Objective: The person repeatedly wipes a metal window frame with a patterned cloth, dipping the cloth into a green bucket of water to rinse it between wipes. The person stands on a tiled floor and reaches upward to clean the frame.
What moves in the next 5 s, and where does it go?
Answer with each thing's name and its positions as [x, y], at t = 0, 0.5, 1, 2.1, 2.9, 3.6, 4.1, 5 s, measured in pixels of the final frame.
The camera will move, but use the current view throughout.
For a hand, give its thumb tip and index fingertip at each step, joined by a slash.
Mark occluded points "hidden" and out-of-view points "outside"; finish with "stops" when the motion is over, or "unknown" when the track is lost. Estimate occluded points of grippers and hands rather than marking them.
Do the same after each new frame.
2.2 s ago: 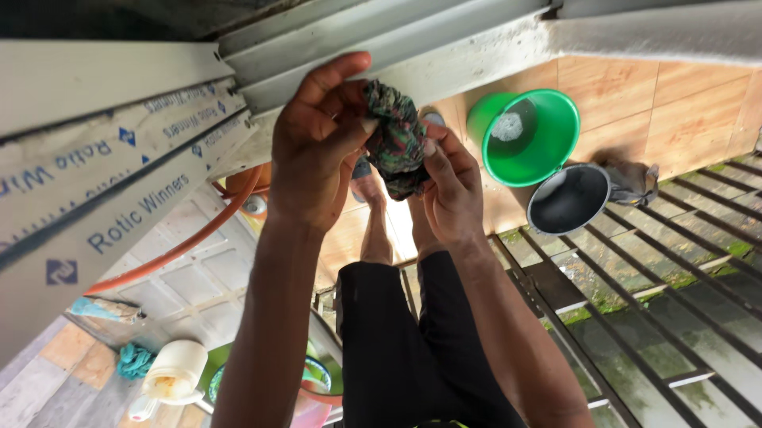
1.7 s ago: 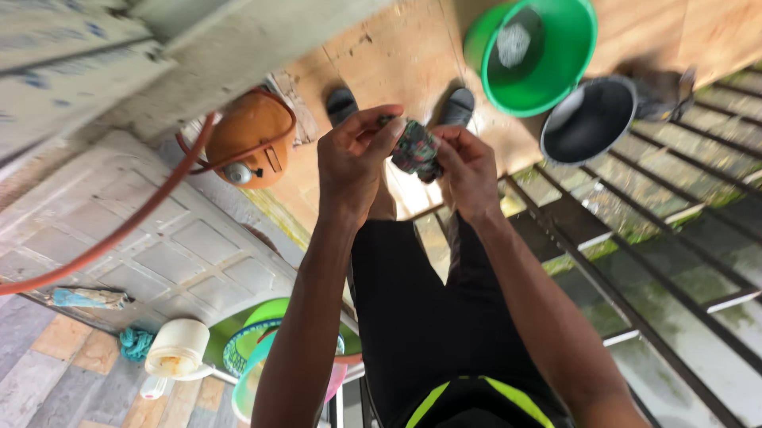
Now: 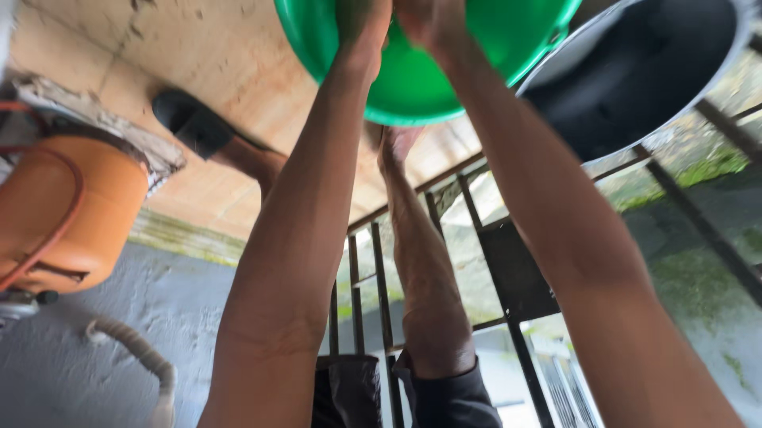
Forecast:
dark patterned cloth: hidden outside hidden [397, 299] outside outside outside outside

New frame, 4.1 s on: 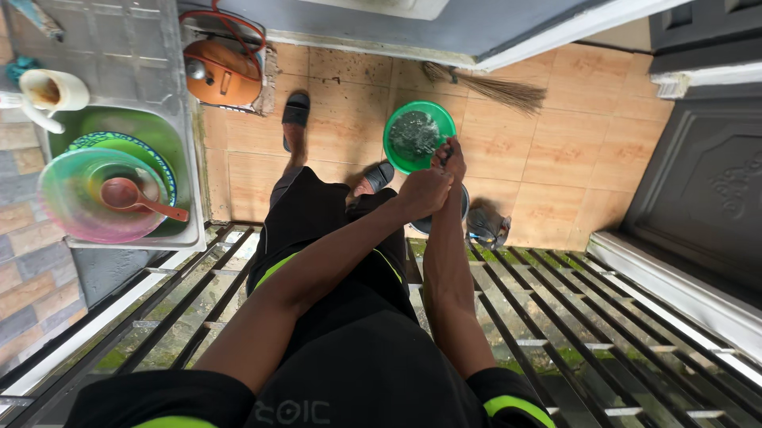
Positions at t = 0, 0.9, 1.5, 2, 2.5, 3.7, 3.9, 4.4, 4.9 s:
dark patterned cloth: [443, 153] [441, 152] [411, 123] [310, 63] [287, 33] hidden hidden [345, 92] [273, 39]
left hand: [448, 191]/[444, 188] [446, 179]/[442, 175] [402, 143]/[401, 127] [299, 73]/[301, 54] [265, 47]/[272, 34] [335, 114]/[339, 106] [341, 113]/[343, 106] [336, 103]/[340, 82] [259, 40]/[264, 33]
right hand: [455, 135]/[449, 144] [459, 139]/[447, 144] [418, 123]/[418, 112] [315, 67]/[324, 61] [309, 22]/[299, 18] [418, 115]/[402, 121] [415, 102]/[402, 111] [340, 106]/[351, 79] [271, 38]/[282, 31]

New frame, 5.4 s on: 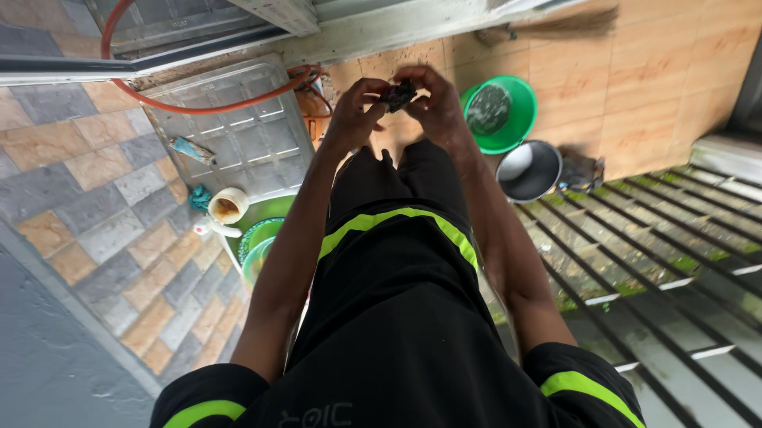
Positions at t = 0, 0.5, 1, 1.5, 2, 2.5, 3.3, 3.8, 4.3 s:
dark patterned cloth: [399, 94] [388, 75] [379, 38] outside hidden hidden outside outside outside
left hand: [384, 106]/[382, 87] [354, 84]/[345, 74] [365, 51]/[356, 33] [337, 10]/outside outside outside outside outside outside
right hand: [405, 105]/[401, 74] [421, 61]/[420, 55] [395, 32]/[394, 23] outside unknown

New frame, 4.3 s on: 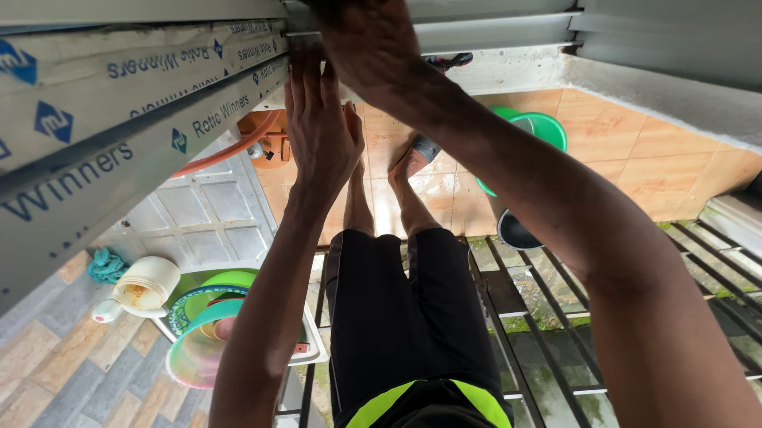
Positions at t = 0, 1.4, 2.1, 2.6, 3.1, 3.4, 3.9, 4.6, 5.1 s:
dark patterned cloth: [436, 57] [345, 53] [424, 63] [419, 57] [414, 52] [408, 21] [376, 2] [416, 4] outside
left hand: [349, 103]/[328, 57] [347, 109]/[324, 62] [355, 108]/[329, 63] [357, 106]/[332, 60] [354, 107]/[330, 64] [352, 106]/[327, 65] [326, 75]/[287, 29] [328, 75]/[296, 39] [327, 75]/[298, 36]
right hand: [337, 24]/outside [371, 11]/[375, 27] [323, 19]/[325, 10] unknown

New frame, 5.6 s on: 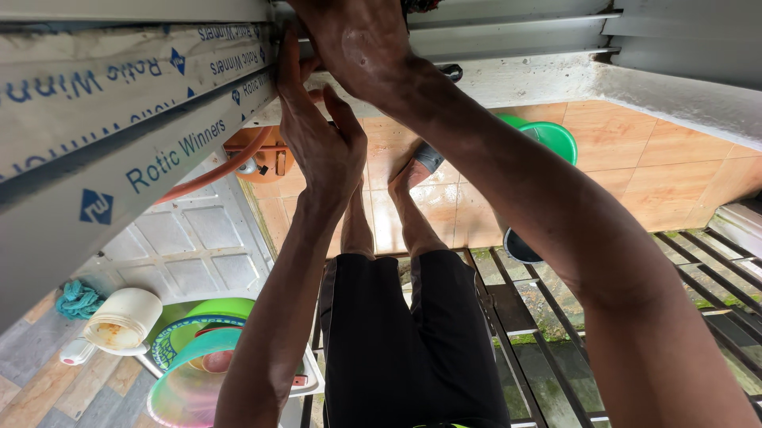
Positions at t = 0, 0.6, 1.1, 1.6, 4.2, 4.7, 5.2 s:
dark patterned cloth: [422, 37] [430, 65] [445, 73] [493, 73] hidden hidden outside
left hand: [327, 93]/[290, 50] [324, 86]/[289, 47] [328, 82]/[317, 24] [371, 76]/[360, 25] [427, 39]/outside [427, 33]/outside [435, 38]/outside

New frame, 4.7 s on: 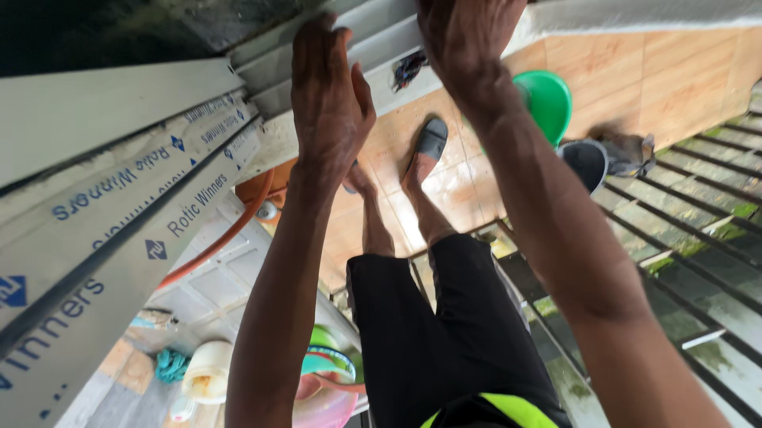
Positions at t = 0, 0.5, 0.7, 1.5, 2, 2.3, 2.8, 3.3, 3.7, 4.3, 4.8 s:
dark patterned cloth: hidden [364, 11] [377, 4] [435, 67] [416, 62] [426, 66] [448, 67] [439, 56] outside [440, 20] [438, 23]
left hand: [352, 62]/[345, 28] [360, 64]/[355, 27] [359, 50]/[345, 10] [385, 64]/[393, 46] [348, 61]/[359, 41] [360, 82]/[358, 22] [406, 76]/[396, 62] [439, 54]/[430, 45] outside outside [545, 13]/outside

